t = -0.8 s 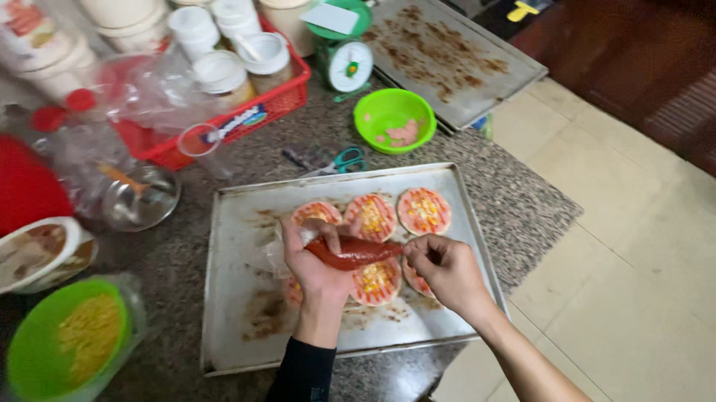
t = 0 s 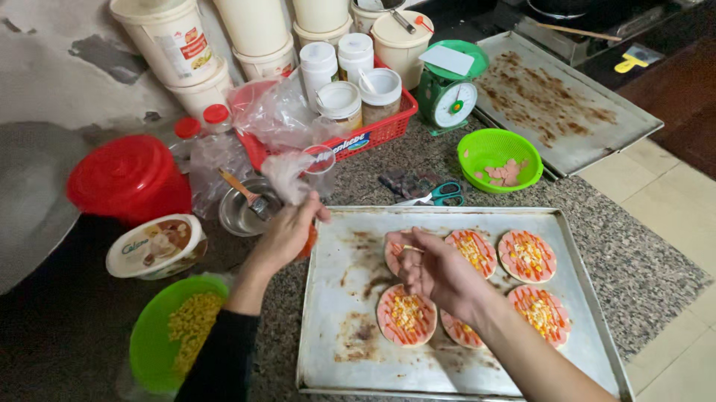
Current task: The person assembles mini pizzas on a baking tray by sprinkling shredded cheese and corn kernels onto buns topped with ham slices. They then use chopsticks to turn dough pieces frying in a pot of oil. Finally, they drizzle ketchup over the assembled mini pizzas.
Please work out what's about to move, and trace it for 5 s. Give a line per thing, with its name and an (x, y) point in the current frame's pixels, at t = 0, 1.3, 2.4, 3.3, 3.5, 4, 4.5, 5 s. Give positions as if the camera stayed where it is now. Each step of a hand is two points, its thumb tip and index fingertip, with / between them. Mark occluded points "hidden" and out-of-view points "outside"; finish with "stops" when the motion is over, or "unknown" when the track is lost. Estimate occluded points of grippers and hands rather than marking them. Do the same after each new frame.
ketchup piping bag: (300, 212) (313, 158) (313, 158) hidden hidden hidden hidden hidden
metal baking tray with six mini pizzas: (450, 299) (448, 297) (606, 350) outside outside outside outside outside
left hand: (314, 196)/(322, 206) (307, 295)/(298, 292) (491, 393)/(487, 376) outside outside outside outside outside
right hand: (416, 230)/(386, 237) (476, 254)/(460, 254) outside outside unknown

